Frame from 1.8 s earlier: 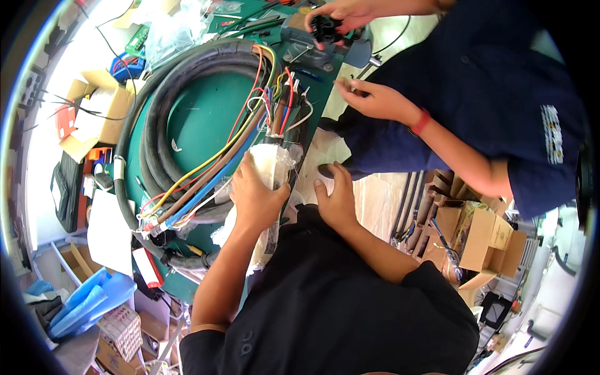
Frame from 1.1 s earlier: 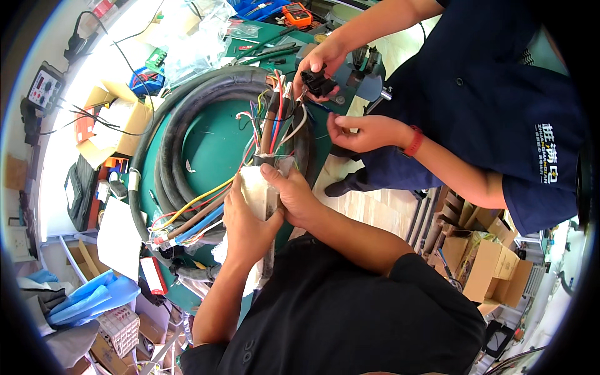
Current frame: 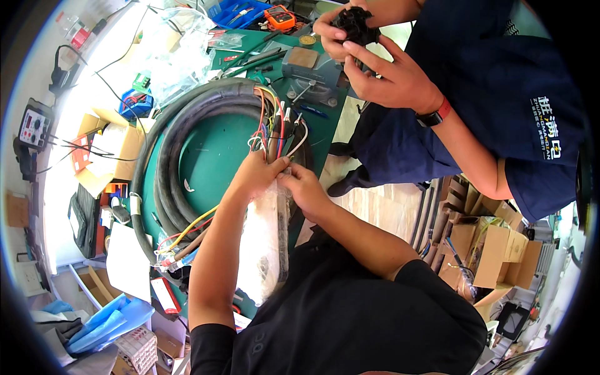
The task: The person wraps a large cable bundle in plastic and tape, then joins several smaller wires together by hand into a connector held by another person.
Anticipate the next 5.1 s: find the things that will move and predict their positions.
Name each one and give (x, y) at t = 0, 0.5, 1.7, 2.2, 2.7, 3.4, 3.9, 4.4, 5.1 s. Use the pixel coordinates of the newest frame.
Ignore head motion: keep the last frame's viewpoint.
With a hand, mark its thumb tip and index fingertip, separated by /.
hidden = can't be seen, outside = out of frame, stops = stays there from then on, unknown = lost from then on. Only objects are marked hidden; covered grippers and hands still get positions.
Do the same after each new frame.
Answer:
left hand: (285, 161)/(274, 169) (283, 150)/(277, 156) (254, 144)/(250, 139) (260, 139)/(262, 139) (244, 147)/(251, 145) (249, 145)/(251, 140) (228, 154)/(240, 156) (260, 137)/(255, 144) (257, 154)/(252, 123)
right hand: (278, 172)/(273, 172) (289, 152)/(289, 155) (315, 143)/(330, 138) (315, 154)/(309, 155) (307, 159)/(306, 141) (330, 147)/(325, 153) (328, 187)/(320, 193) (357, 177)/(366, 173) (300, 162)/(303, 157)

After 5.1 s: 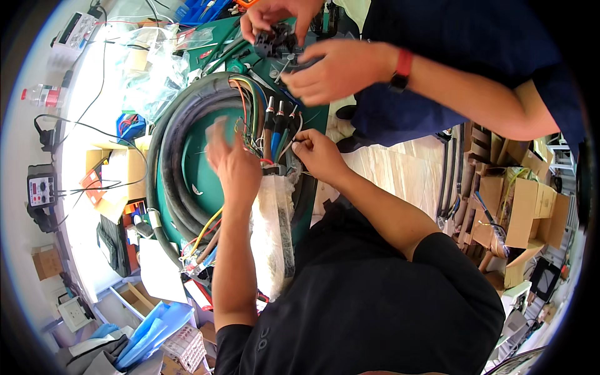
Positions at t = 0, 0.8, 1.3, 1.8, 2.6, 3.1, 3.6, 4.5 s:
plastic-wrapped cable bundle with exposed colored wires: (273, 216) (277, 220) (266, 235) (264, 237) (269, 238) (267, 237) (269, 235) (263, 235)
left hand: (246, 150)/(231, 121) (276, 145)/(275, 145) (248, 164)/(242, 144) (248, 167)/(238, 145) (246, 164)/(239, 160) (246, 164)/(238, 169) (246, 165)/(239, 168) (233, 162)/(229, 164)
right hand: (294, 146)/(299, 139) (285, 148)/(280, 146) (277, 171)/(271, 169) (277, 173)/(268, 162) (275, 160)/(265, 147) (279, 186)/(269, 165) (283, 184)/(275, 165) (277, 186)/(266, 180)

